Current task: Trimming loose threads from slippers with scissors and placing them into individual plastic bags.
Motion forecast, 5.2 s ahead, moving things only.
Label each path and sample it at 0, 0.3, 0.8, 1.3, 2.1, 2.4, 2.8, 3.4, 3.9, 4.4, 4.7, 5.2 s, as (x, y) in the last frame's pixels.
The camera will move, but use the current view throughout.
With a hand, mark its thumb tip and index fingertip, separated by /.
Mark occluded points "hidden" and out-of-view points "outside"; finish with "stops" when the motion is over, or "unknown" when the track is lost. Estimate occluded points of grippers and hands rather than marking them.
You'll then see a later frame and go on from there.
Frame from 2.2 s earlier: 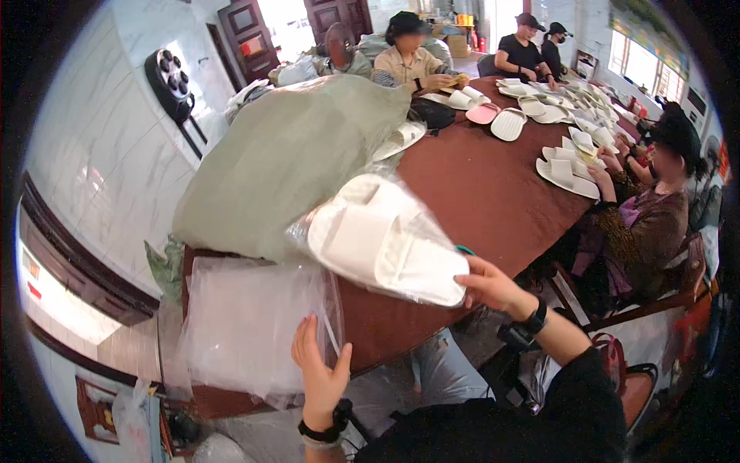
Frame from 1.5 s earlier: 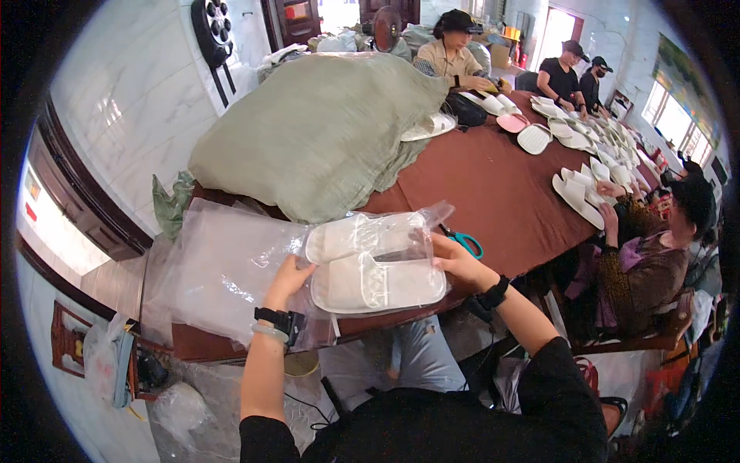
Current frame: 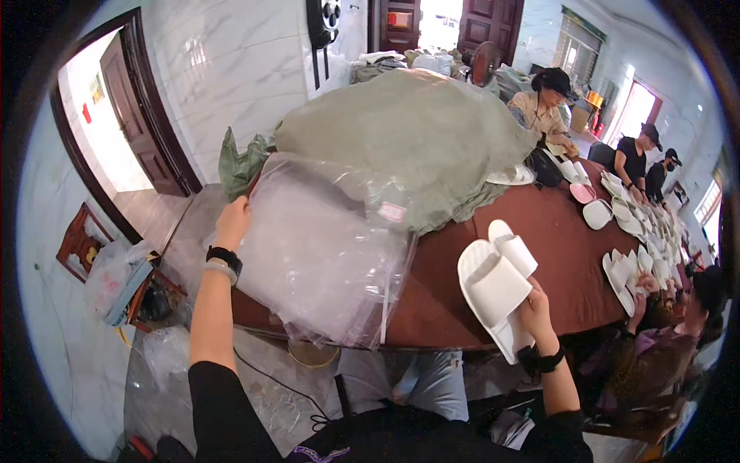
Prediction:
white slipper: (495, 299) (458, 295) (430, 317) (424, 316) (424, 316) (424, 316) (424, 316) (424, 316) (424, 316) (424, 316) (424, 316) (399, 315)
white slipper: (517, 259) (494, 256) (469, 291) (469, 291) (469, 291) (469, 291) (469, 291) (469, 291) (469, 291) (468, 296) (492, 292) (505, 355)
clear plastic bag: (327, 237) (329, 253) (345, 253) stops
teal-handled scissors: (529, 296) (529, 296) (513, 291) (518, 313) (486, 327) (509, 332) (486, 326) (520, 312) (536, 284) stops
left hand: (251, 207)/(248, 204) (262, 221)/(255, 199) (430, 349)/(436, 321) (418, 261)/(417, 250) (418, 259)/(416, 255) (424, 228)/(420, 225) (415, 241)/(414, 238) (376, 193)/(372, 184) (252, 367)/(252, 366) (315, 369)/(311, 361) (366, 300)/(371, 296) (378, 272)/(367, 257)
right hand: (517, 297)/(508, 284) (493, 302)/(488, 290) (507, 303)/(508, 291) (518, 328)/(531, 312) (480, 334)/(474, 335) (510, 339)/(493, 340) (474, 322)/(476, 338) (510, 311)/(505, 311) (532, 282)/(539, 275) (443, 278)/(443, 258) (482, 274)/(491, 255) (530, 375)/(537, 357)

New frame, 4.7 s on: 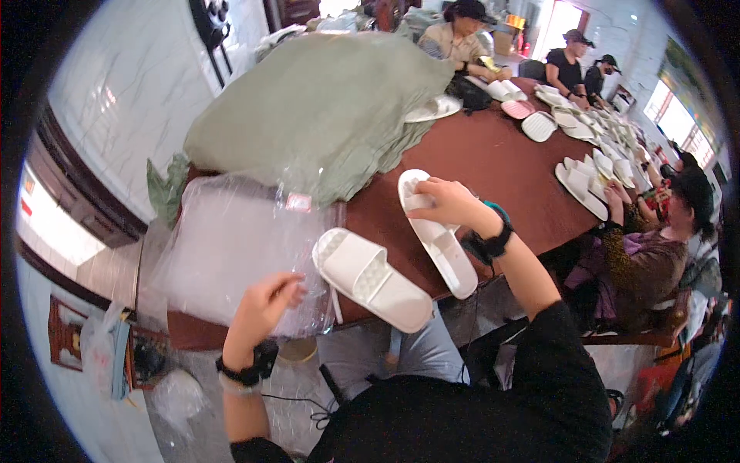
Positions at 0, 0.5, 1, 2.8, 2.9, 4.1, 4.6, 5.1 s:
white slipper: (371, 280) (353, 286) (368, 266) (558, 136) stops
white slipper: (437, 235) (477, 297) (454, 286) (567, 132) stops
white slipper: hidden hidden hidden hidden hidden (399, 275) (396, 275) (417, 284)
white slipper: (434, 109) (434, 109) (434, 109) (431, 109) (433, 108) (424, 227) stops
clear plastic bag: hidden hidden hidden (432, 112) (434, 112) (425, 255) (424, 251) (424, 258)
left hand: (301, 289)/(307, 282) (317, 250)/(303, 239) (318, 229)/(323, 218) (287, 314)/(283, 300) (288, 313)/(285, 300) (350, 281)/(335, 251) (354, 220)/(346, 224) (367, 209)/(365, 214)
right hand: (418, 221)/(423, 198) (505, 313)/(507, 293) (516, 327)/(521, 301) (411, 112)/(414, 118) (414, 112)/(416, 118) (491, 249)/(484, 246) (462, 280)/(466, 262) (468, 273)/(473, 264)

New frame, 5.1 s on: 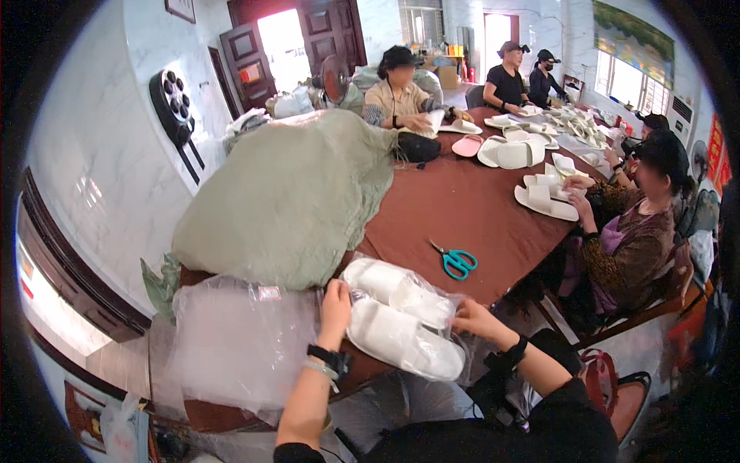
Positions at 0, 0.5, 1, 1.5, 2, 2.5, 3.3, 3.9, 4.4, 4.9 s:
teal-handled scissors: (453, 260) (453, 260) (453, 260) (453, 260) (453, 260) (453, 260) (459, 274) (394, 307) (360, 294) (361, 287)
white slipper: (405, 341) (401, 351) (386, 368) (373, 338) (363, 320) stops
white slipper: (399, 292) (423, 294) (431, 309) (397, 265) (407, 210) (387, 267) (361, 285) stops
clear plastic bag: (405, 317) (402, 298) (383, 294) (247, 326) (250, 337) (241, 343) stops
left hand: (344, 284)/(345, 288) (333, 284)/(342, 287) (296, 264)/(306, 264) (169, 326)/(163, 324) (264, 355)/(236, 319) (305, 343)/(293, 317) (343, 265)/(336, 262) (312, 267)/(315, 265) (293, 280)/(296, 276) (257, 292)/(259, 284)
right hand: (451, 319)/(456, 309) (455, 342)/(456, 324) (458, 354)/(441, 344) (465, 292)/(439, 278) (479, 242)/(452, 237) (420, 274)/(412, 269) (466, 285)/(473, 273) (404, 285)/(377, 312) (361, 277)/(348, 297) (356, 271)/(344, 290)

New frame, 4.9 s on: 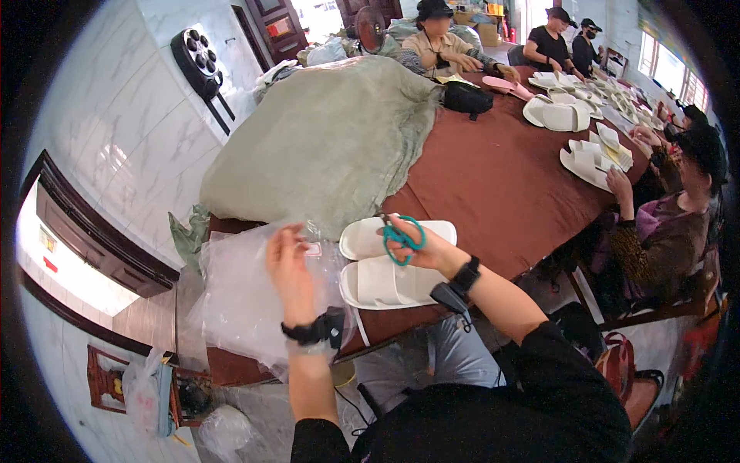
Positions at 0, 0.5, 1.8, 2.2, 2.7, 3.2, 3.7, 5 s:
teal-handled scissors: (399, 235) (481, 219) (472, 218) stops
white slipper: (395, 284) (395, 284) (418, 286) (434, 303) (439, 326) (547, 180) hidden hidden
white slipper: (397, 238) (397, 238) (511, 262) (487, 300) (495, 330) (565, 178) hidden hidden
stack of clear plastic bags: (257, 301) (257, 301) (257, 301) (257, 301) (257, 301) (257, 301) (268, 301) (221, 298)
left hand: (287, 236)/(289, 229) (289, 402)/(290, 398) (393, 284)/(370, 266) (403, 294)/(403, 281) (443, 334)/(423, 298) (325, 326)/(302, 303) (238, 353)/(204, 356) (256, 359)/(253, 349)
right hand: (394, 217)/(380, 237) (486, 224)/(481, 205) (531, 248)/(515, 238) (517, 299)/(498, 291) (501, 313)/(469, 302) (565, 187)/(552, 173) (309, 217)/(294, 200) (287, 275)/(275, 263)

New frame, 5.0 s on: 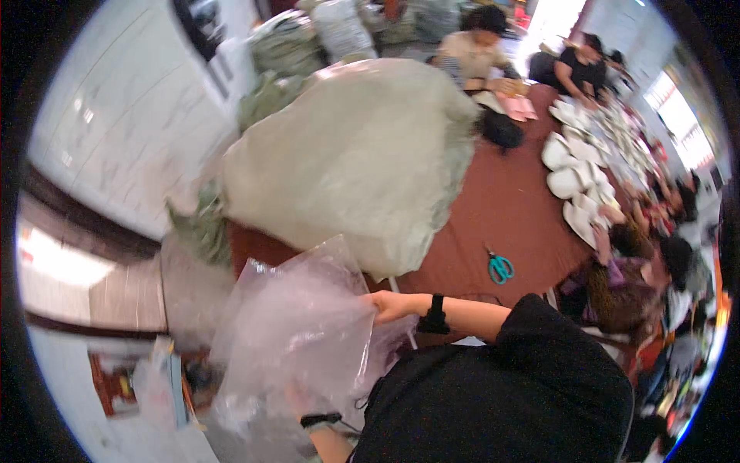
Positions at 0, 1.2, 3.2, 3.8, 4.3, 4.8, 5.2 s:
stack of clear plastic bags: (298, 336) (481, 277) (599, 145) stops
large green woven sack: (356, 162) (356, 162) (356, 166) (358, 167) (347, 169) (365, 186) (375, 202)
left hand: (311, 366)/(305, 356) (425, 269)/(415, 266) (338, 244)/(322, 247) (344, 260)/(336, 257) (349, 290)/(346, 292) (273, 156)/(246, 158) (309, 152)/(305, 152)
right hand: (370, 319)/(353, 306) (495, 302)/(488, 298) (560, 176)/(556, 174) (392, 120)/(387, 119) (347, 126)/(339, 124) (445, 282)/(442, 280) (444, 305)/(436, 302)

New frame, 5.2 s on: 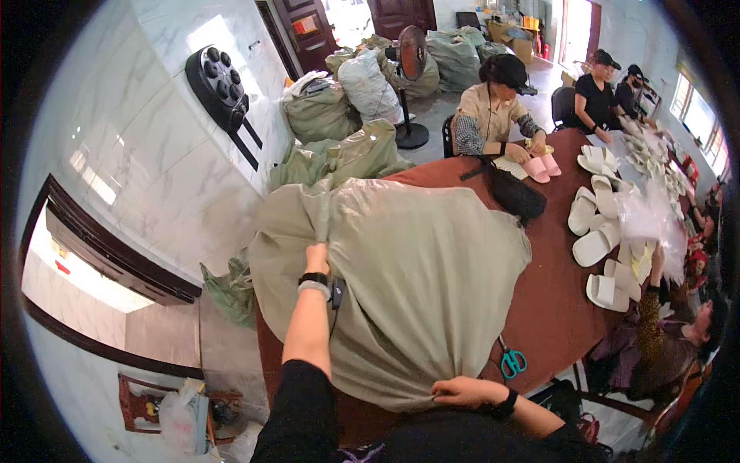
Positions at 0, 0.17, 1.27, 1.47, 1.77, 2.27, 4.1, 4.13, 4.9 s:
large green woven sack: (393, 289) (412, 284) (388, 332) (392, 335) (359, 309) (384, 284) (225, 144) (239, 133) (224, 365)
left hand: (327, 243)/(325, 241) (303, 246)/(305, 239) (305, 337)/(293, 299) (355, 330)/(371, 302) (220, 196)/(222, 196) (282, 107)/(289, 53) (384, 151)/(341, 91) (387, 148)/(344, 89) (246, 239)/(211, 219)
right hand: (436, 401)/(432, 395) (455, 376)/(446, 365) (562, 385)/(534, 386) (548, 407)/(523, 407) (530, 320)/(523, 258) (302, 313)/(297, 250) (267, 316)/(274, 279) (269, 313)/(275, 276) (264, 375)/(258, 366)

